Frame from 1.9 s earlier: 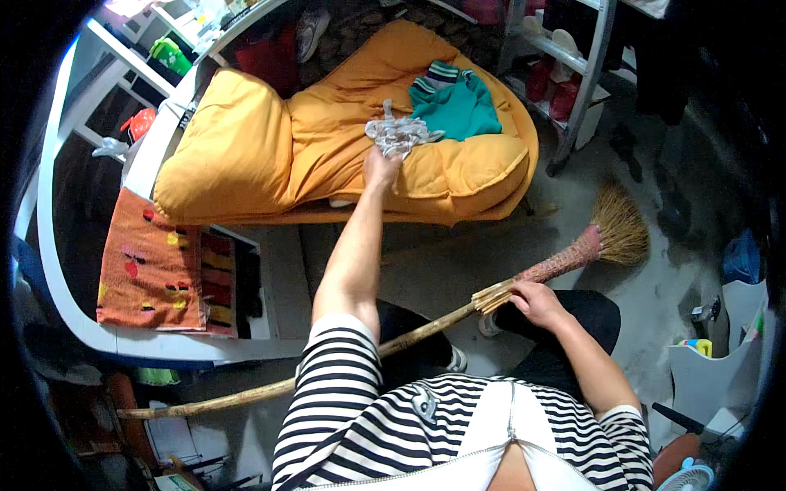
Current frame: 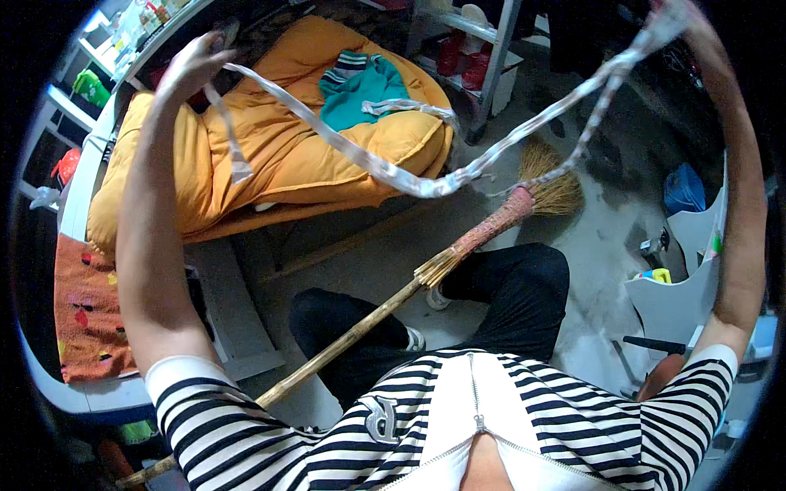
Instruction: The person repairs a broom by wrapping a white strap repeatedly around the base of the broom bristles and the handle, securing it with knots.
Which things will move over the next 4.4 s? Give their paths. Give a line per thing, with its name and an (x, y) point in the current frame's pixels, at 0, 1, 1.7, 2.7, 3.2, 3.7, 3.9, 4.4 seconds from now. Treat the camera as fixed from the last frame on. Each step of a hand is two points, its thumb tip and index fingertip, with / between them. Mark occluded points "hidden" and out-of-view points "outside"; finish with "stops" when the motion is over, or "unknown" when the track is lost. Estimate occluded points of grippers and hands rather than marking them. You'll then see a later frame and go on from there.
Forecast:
long white checked cloth strap: (411, 185) (421, 226) (418, 235) (381, 216) (343, 219) (352, 214) (347, 221) (371, 224)
white checked cloth strap: hidden (462, 124) (481, 127) (463, 127) (467, 126) (386, 90) (384, 132) (394, 136)
left hand: (238, 42)/(236, 32) (153, 169)/(161, 172) (527, 242)/(523, 232) (314, 251)/(317, 257) (348, 263)/(350, 268) (360, 273)/(365, 275) (365, 274)/(368, 277) (395, 274)/(397, 273)

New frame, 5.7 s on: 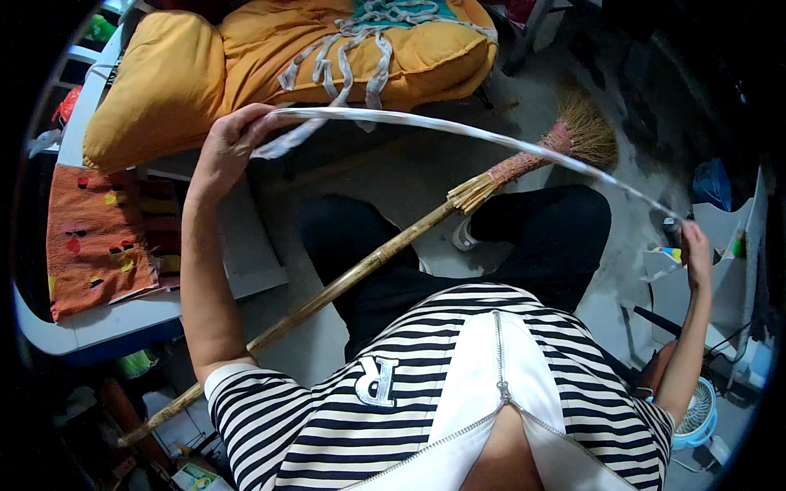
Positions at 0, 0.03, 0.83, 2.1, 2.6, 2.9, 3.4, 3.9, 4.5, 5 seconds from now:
long white checked cloth strap: (442, 125) (438, 127) (324, 121) (532, 82) outside outside (521, 18) outside (591, 36) (602, 102)
left hand: (272, 119)/(276, 117) (263, 120)/(267, 117) outside (545, 52)/(540, 61) (117, 54)/(137, 46) (134, 22)/(172, 19) outside/(493, 4) (384, 44)/(379, 55) (429, 25)/(437, 45) (471, 99)/(467, 108)
right hand: (686, 221)/(681, 233) (684, 227)/(679, 239) (404, 39)/(380, 42) unknown

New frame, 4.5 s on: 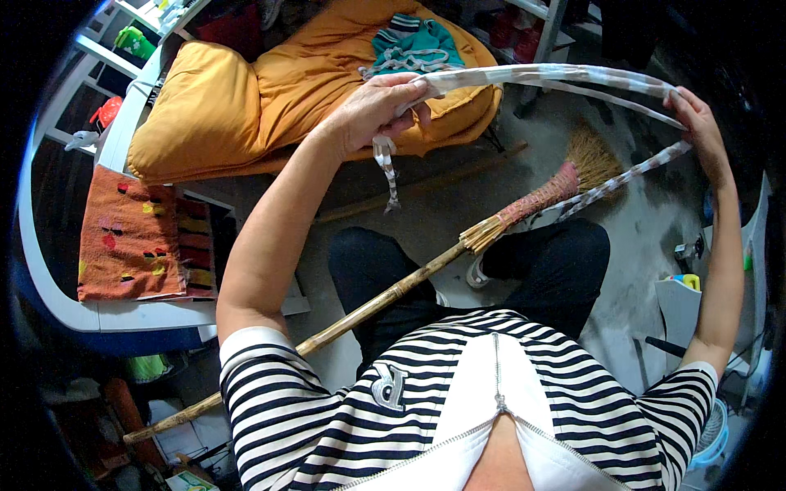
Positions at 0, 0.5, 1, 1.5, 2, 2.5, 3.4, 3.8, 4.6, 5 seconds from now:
long white checked cloth strap: (565, 74) (582, 134) (550, 212) (532, 165) (515, 158) (518, 142) (498, 124) (502, 119) (536, 98) (540, 137)
left hand: (427, 81)/(436, 97) (466, 143)/(465, 151) (530, 195)/(525, 206) (447, 195)/(436, 198) (437, 189)/(450, 190) (497, 122)/(490, 103) (437, 125)/(443, 134) (427, 125)/(430, 139) (269, 205)/(265, 211) (526, 99)/(537, 108)
right hand: (674, 92)/(667, 102) (713, 147)/(708, 157) (603, 231)/(597, 196) (577, 156)/(568, 161) (558, 146)/(548, 153) (500, 113)/(486, 122) (510, 115)/(511, 128) (519, 106)/(528, 128) (666, 76)/(670, 100) (492, 64)/(511, 86)

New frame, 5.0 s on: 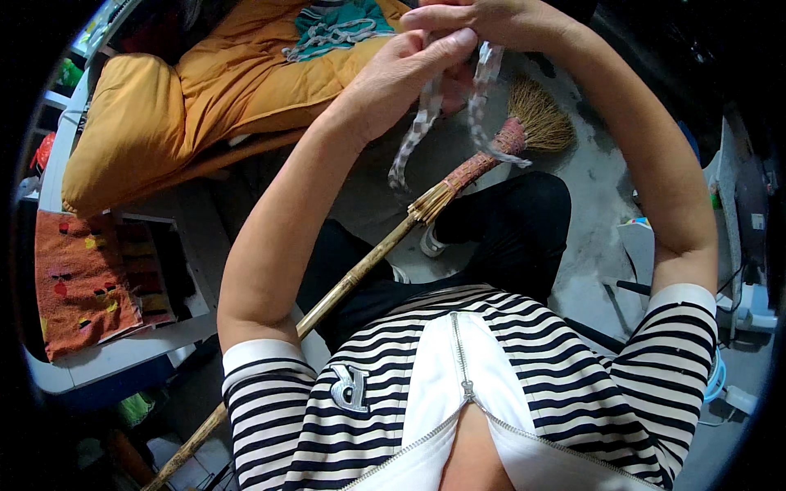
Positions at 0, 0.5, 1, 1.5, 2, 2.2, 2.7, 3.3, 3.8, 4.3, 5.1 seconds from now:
long white checked cloth strap: (479, 86) (353, 65) (349, 143) (387, 188) (436, 157) (409, 154) (422, 166) (352, 214) (363, 208) (448, 179) (461, 175)
left hand: (459, 46)/(472, 57) (196, 127)/(208, 125) (194, 207)/(198, 207) (389, 136)/(399, 126) (428, 149)/(426, 159) (402, 152)/(404, 162) (418, 164)/(419, 171) (435, 203)/(432, 210) (456, 191)/(453, 198) (447, 170)/(438, 176) (464, 174)/(458, 178)
right hand: (416, 15)/(441, 36) (573, 69)/(571, 84) (522, 111)/(518, 123) (398, 170)/(402, 183) (466, 140)/(460, 151) (586, 174)/(580, 168) (602, 230)/(591, 209) (442, 207)/(435, 208) (467, 201)/(458, 201) (493, 191)/(482, 197) (465, 182)/(463, 174)

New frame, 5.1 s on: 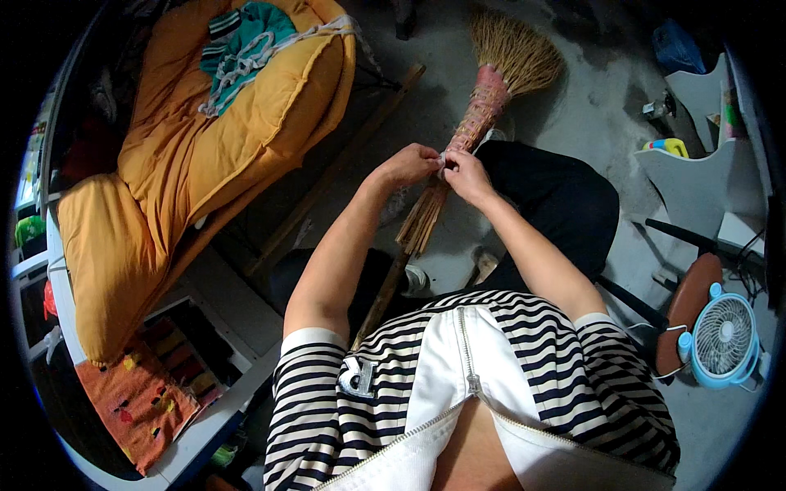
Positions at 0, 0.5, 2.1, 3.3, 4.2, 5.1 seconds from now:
straw broom with wooden handle: (419, 225) (419, 225) (428, 235) (425, 236) (425, 236) (436, 230)
long white checked cloth strap: (441, 163) (446, 160) (446, 131) (551, 162) (506, 165) (523, 170)
left hand: (443, 164)/(439, 168) (444, 150)/(434, 146) (462, 160)/(453, 151) (410, 166)/(418, 171) (436, 164)/(446, 149) (452, 172)/(453, 164)

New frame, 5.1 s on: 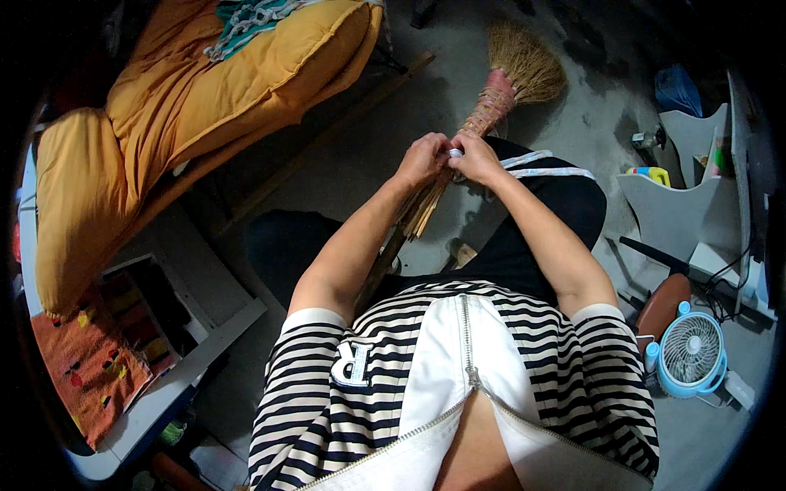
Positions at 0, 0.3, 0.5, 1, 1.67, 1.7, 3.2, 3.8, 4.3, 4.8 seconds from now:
straw broom with wooden handle: (421, 211) (419, 211) (419, 211) (419, 211) (417, 207) (417, 207) (421, 207) (419, 197) stops
long white checked cloth strap: (516, 166) (461, 157) (447, 161) (419, 217) (440, 223) (439, 221) (407, 185) (387, 159) (443, 84) (369, 71)
left hand: (447, 157)/(449, 149) (439, 153)/(440, 146) (428, 154)/(428, 154) (401, 203)/(403, 199) (393, 232)/(395, 226) (394, 232)/(394, 225) (412, 241)/(400, 239) (405, 199)/(396, 199) (402, 176)/(413, 182) (361, 150)/(372, 158)
right hand: (453, 160)/(455, 148) (455, 164)/(459, 159) (456, 168)/(459, 166) (433, 236)/(434, 231) (475, 220)/(487, 217) (478, 214)/(489, 213) (359, 96)/(375, 119) (363, 120)/(385, 136) outside (441, 163)/(445, 171)

